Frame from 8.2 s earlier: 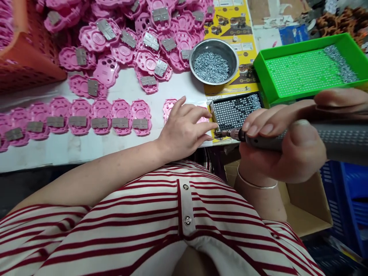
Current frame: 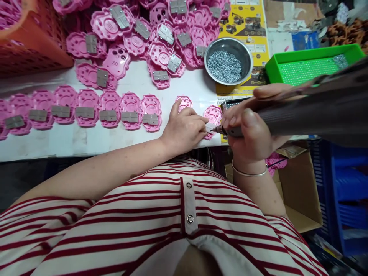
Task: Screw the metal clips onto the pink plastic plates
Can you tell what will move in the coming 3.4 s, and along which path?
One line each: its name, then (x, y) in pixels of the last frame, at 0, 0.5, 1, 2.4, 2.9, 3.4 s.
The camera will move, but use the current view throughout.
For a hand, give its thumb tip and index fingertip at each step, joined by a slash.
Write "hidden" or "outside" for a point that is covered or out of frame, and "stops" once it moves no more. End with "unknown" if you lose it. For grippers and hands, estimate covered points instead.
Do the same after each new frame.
dark gray electric screwdriver: (296, 117) (305, 131) (310, 132) (288, 116) (289, 119) (285, 108)
left hand: (207, 131)/(204, 135) (213, 137)/(206, 135) (211, 137)/(208, 136) (207, 134)/(203, 135) stops
right hand: (235, 115)/(258, 91) (270, 128)/(303, 86) unknown

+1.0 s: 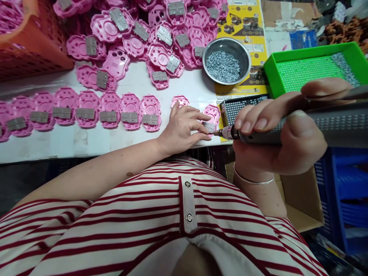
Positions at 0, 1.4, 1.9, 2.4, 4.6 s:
dark gray electric screwdriver: (305, 129) (285, 114) (286, 117) (282, 106) (276, 83)
left hand: (210, 136)/(207, 135) (207, 133)/(203, 135) (207, 133)/(203, 134) (206, 131)/(202, 134) (209, 132)/(207, 122)
right hand: (286, 120)/(305, 105) (235, 109)/(243, 87) (234, 116)/(235, 89) (220, 110)/(235, 93) (213, 94)/(225, 84)

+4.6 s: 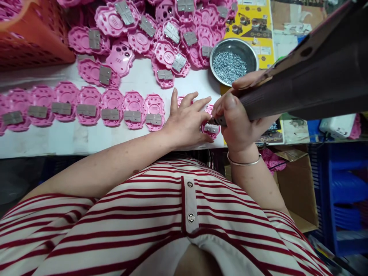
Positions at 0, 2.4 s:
dark gray electric screwdriver: (290, 90) (342, 133)
pink plastic plate with metal clip: (183, 110) (218, 126)
left hand: (212, 134)/(211, 124) (211, 132)/(205, 129)
right hand: (222, 98)/(235, 88) (308, 112)/(334, 99)

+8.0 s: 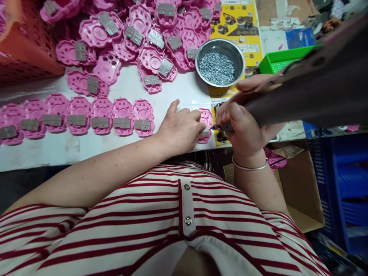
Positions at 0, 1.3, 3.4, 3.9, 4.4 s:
dark gray electric screwdriver: (290, 101) (327, 141) hidden (282, 112) (339, 145)
left hand: (201, 131)/(200, 131) (201, 140)/(201, 127) (203, 136)/(201, 127) (205, 135)/(201, 127) (203, 140)/(200, 129)
right hand: (231, 108)/(241, 86) (307, 122)/(336, 99) unknown

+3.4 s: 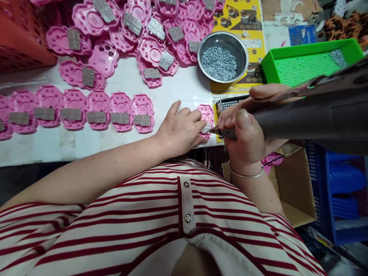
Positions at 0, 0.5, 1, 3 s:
dark gray electric screwdriver: hidden (290, 109) (346, 143) (290, 130)

